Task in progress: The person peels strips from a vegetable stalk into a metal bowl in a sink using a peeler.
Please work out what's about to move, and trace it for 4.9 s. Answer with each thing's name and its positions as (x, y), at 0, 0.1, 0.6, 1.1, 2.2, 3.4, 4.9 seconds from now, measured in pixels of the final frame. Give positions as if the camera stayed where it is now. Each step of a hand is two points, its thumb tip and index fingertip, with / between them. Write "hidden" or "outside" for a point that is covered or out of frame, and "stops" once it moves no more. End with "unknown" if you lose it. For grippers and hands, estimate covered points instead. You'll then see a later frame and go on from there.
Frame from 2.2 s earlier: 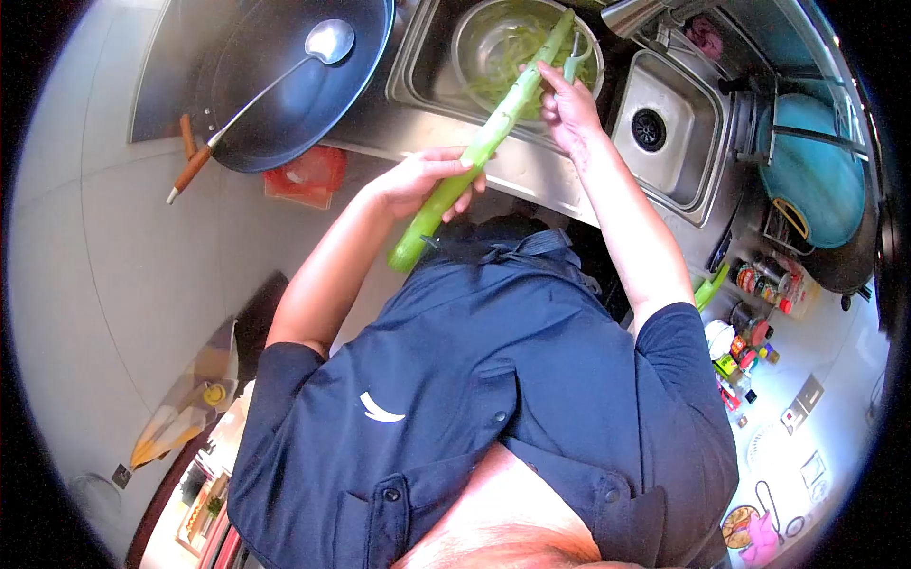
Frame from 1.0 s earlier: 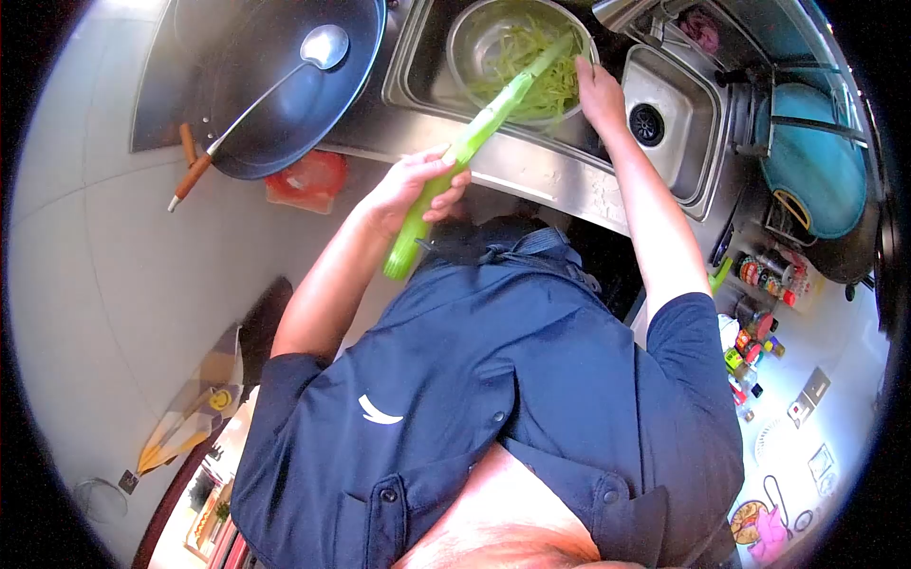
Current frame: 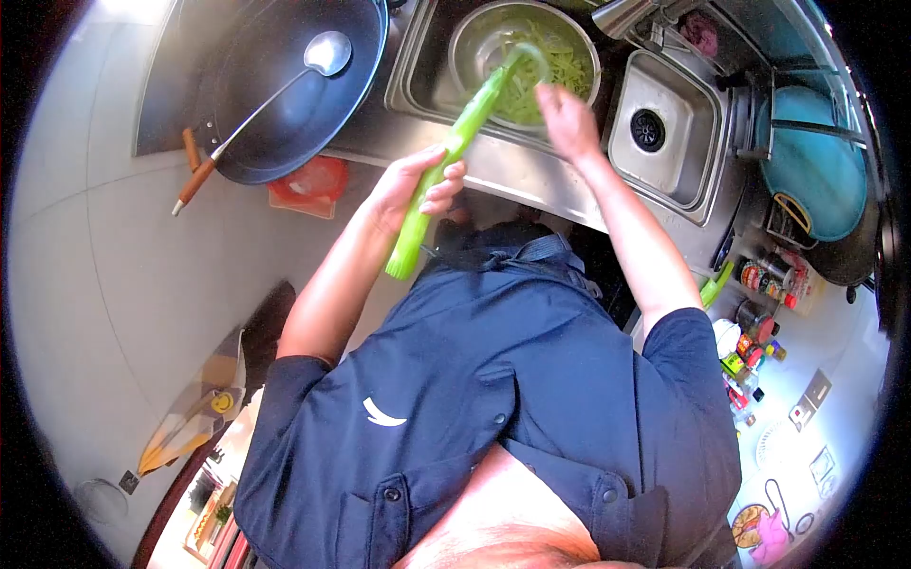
thick green celtuce stalk: (450, 154) (451, 156) (458, 166) (462, 144) (487, 150) (463, 139) (459, 144)
mint green peeler: (538, 68) (490, 102) (570, 74) (474, 121) (574, 62) (564, 54) (496, 106)
right hand: (539, 87)/(540, 97) (499, 129)/(496, 117) (573, 73)/(580, 90) (490, 142)/(495, 132) (550, 59)/(540, 64) (561, 62)/(563, 78) (500, 126)/(510, 126)

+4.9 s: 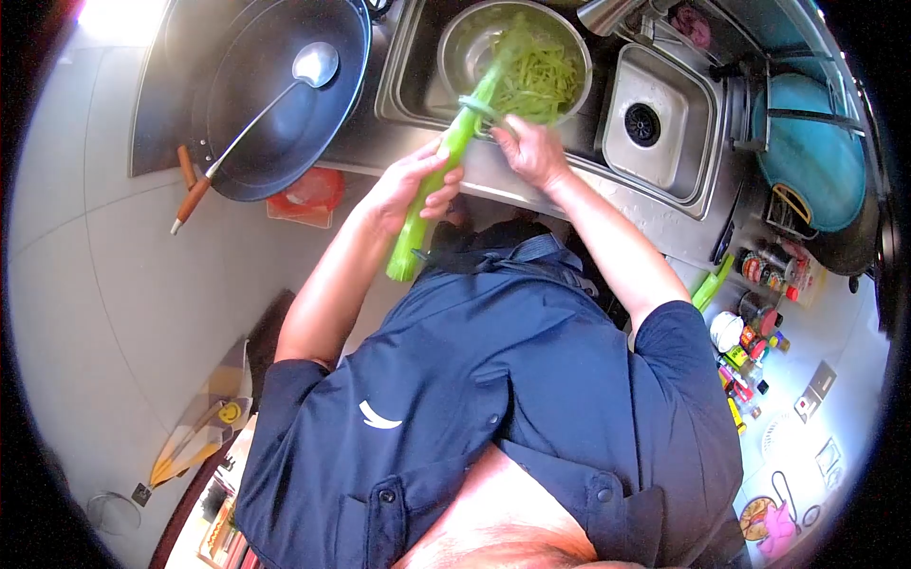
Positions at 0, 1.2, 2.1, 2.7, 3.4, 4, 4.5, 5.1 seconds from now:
thick green celtuce stalk: (448, 154) (452, 159) (461, 166) (459, 141) (459, 153) (463, 134) (473, 142) (469, 144)
mint green peeler: (485, 111) (572, 68) (560, 73) (475, 116) (503, 90) (461, 137) (568, 61) (551, 67)
left hand: (448, 151)/(463, 145) (450, 159)/(466, 151) (468, 184)/(468, 163) (467, 160)/(471, 157) (472, 174)/(473, 149) (467, 163)/(465, 150) (467, 182)/(465, 146) (477, 170)/(476, 158)
right hand: (490, 131)/(501, 130) (571, 78)/(577, 97) (558, 81)/(567, 99) (488, 139)/(502, 142) (507, 106)/(523, 121) (476, 153)/(497, 159) (549, 66)/(555, 84) (536, 74)/(535, 94)

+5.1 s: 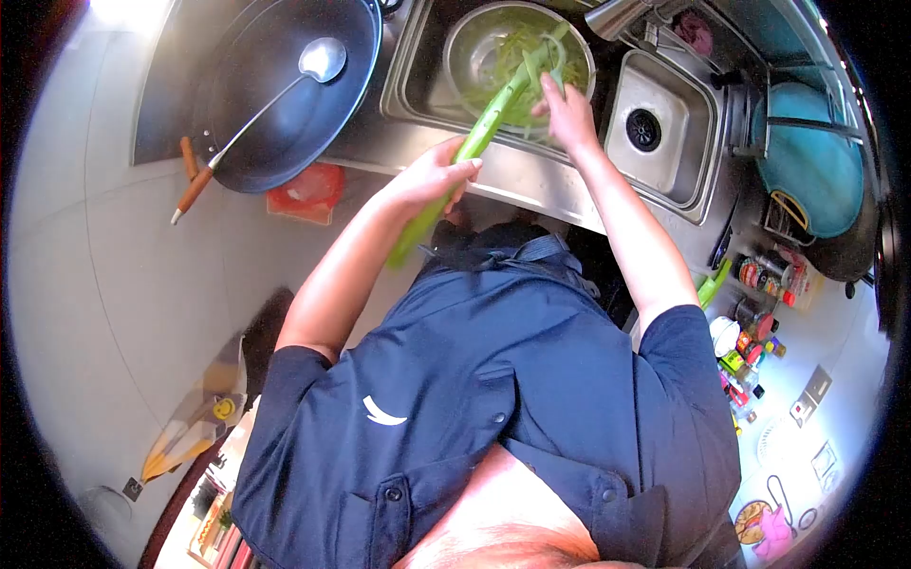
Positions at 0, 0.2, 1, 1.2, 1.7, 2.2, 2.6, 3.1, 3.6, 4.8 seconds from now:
thick green celtuce stalk: (474, 142) (462, 148) (422, 185) (433, 175) (493, 139) (485, 133) (472, 146) (464, 147) stops
mint green peeler: (557, 70) (493, 103) (576, 69) (577, 86) (546, 120) (549, 94) (497, 105) (494, 97) (544, 71) (518, 85)
left hand: (481, 168)/(480, 156) (483, 157)/(480, 147) (462, 147)/(462, 119) (473, 135)/(468, 107) (490, 73)/(509, 69) (492, 99)/(504, 98) (494, 116)/(501, 120) (483, 113)/(490, 121) (483, 119)/(487, 120) (483, 118)/(490, 112)
right hand: (542, 75)/(539, 96) (502, 128)/(505, 131) (572, 72)/(578, 87) (560, 94)/(563, 109) (500, 154)/(513, 148) (533, 114)/(542, 124) (508, 123)/(525, 121) (505, 120)/(518, 123) (546, 86)/(555, 102) (524, 103)/(537, 113)

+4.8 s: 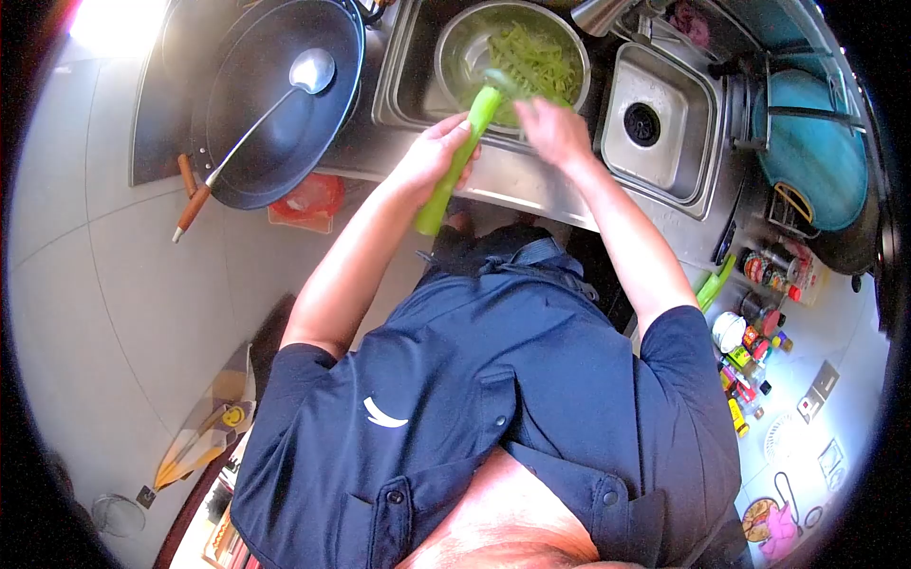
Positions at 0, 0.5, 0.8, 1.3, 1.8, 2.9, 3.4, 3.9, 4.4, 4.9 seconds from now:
thick green celtuce stalk: (458, 161) (455, 159) (454, 160) (456, 167) (456, 153) (469, 151) (498, 127) (685, 245) (686, 292) (700, 286)
mint green peeler: (508, 87) (544, 80) (494, 110) (533, 80) (531, 80) (502, 99) (555, 140) (693, 283) (694, 313) (712, 307)
left hand: (471, 125)/(480, 117) (486, 139)/(474, 130) (485, 139)/(473, 130) (479, 153)/(474, 127) (471, 143)/(462, 109) (479, 147)/(478, 137) (508, 119)/(511, 116) (660, 208)/(649, 183) (532, 117)/(527, 114) (552, 95)/(540, 100)
right hand: (515, 106)/(530, 114) (538, 101)/(543, 110) (506, 132)/(520, 129) (534, 97)/(547, 112) (529, 98)/(535, 109) (502, 129)/(518, 117) (522, 174)/(543, 161) (670, 281)/(682, 285) (671, 316)/(689, 323) (695, 294)/(704, 304)

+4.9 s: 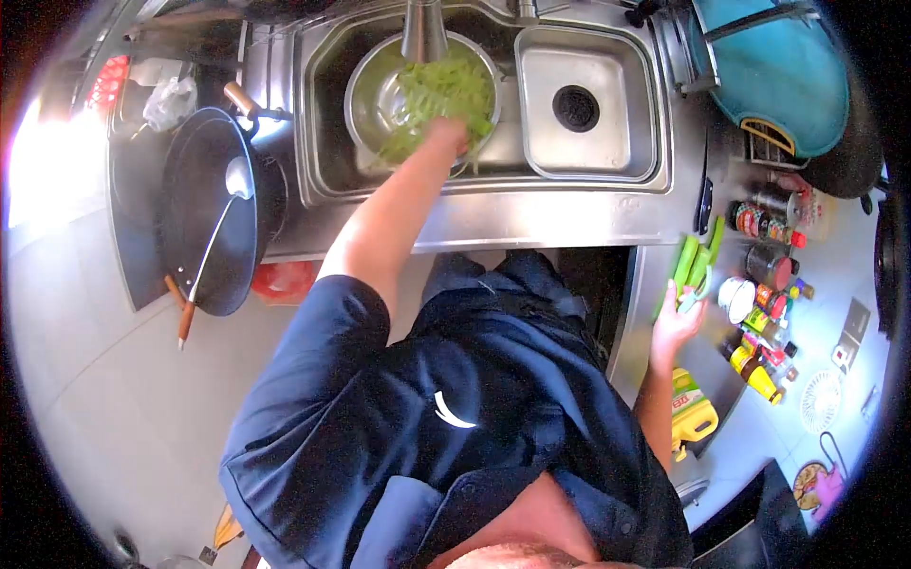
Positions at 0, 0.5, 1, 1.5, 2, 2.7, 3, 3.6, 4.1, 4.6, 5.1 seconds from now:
tapered green celtuce stalk piece: (458, 114) (442, 118) (407, 130) (387, 145) (349, 177) (353, 190) (372, 183) (366, 171) (327, 148) (378, 177) (359, 225)
mint green peeler: (697, 290) (679, 230) (458, 116) (421, 138) (449, 125) (402, 145) (409, 132) (388, 121) (460, 173) (523, 115) (435, 114)
left hand: (469, 115)/(461, 124) (436, 119)/(447, 118) (416, 193)/(420, 161) (389, 209)/(366, 167) (356, 225)/(364, 207) (356, 241)/(372, 203) (362, 255)/(383, 223) (374, 219)/(394, 202) (399, 201)/(397, 171) (223, 258)/(308, 188) (374, 248)/(382, 245)
right hand: (673, 282)/(688, 290) (648, 224)/(659, 227) (415, 162)/(437, 154) (388, 182)/(409, 174) (427, 151)/(449, 142) (393, 178)/(412, 172) (383, 162)/(390, 168) (364, 165)/(394, 160) (423, 207)/(443, 197) (480, 143)/(502, 135) (397, 156)/(428, 146)

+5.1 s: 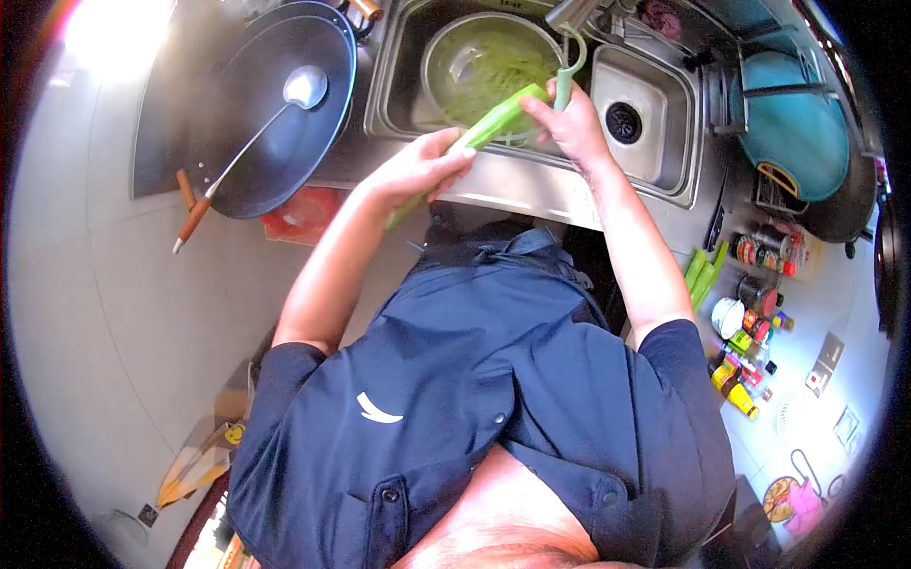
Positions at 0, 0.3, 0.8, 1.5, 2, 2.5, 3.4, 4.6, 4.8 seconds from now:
tapered green celtuce stalk piece: (463, 145) (442, 142) (445, 145) (445, 140) (438, 146) (438, 147) (445, 146) (438, 154) (438, 148)
mint green peeler: (567, 74) (500, 97) (476, 95) (461, 112) (468, 103) (533, 68) (470, 120) (546, 73) (499, 97)
left hand: (477, 168)/(474, 172) (455, 132)/(463, 138) (458, 139)/(464, 145) (457, 135)/(465, 129) (452, 139)/(455, 126) (452, 147)/(446, 122) (458, 140)/(460, 135) (452, 157)/(449, 144) (447, 146)/(447, 134)
right hand: (524, 95)/(547, 98) (503, 119)/(509, 119) (487, 119)/(500, 114) (475, 129)/(482, 122) (480, 125)/(492, 120) (530, 78)/(542, 88) (481, 142)/(494, 137) (537, 84)/(549, 94) (503, 116)/(518, 114)

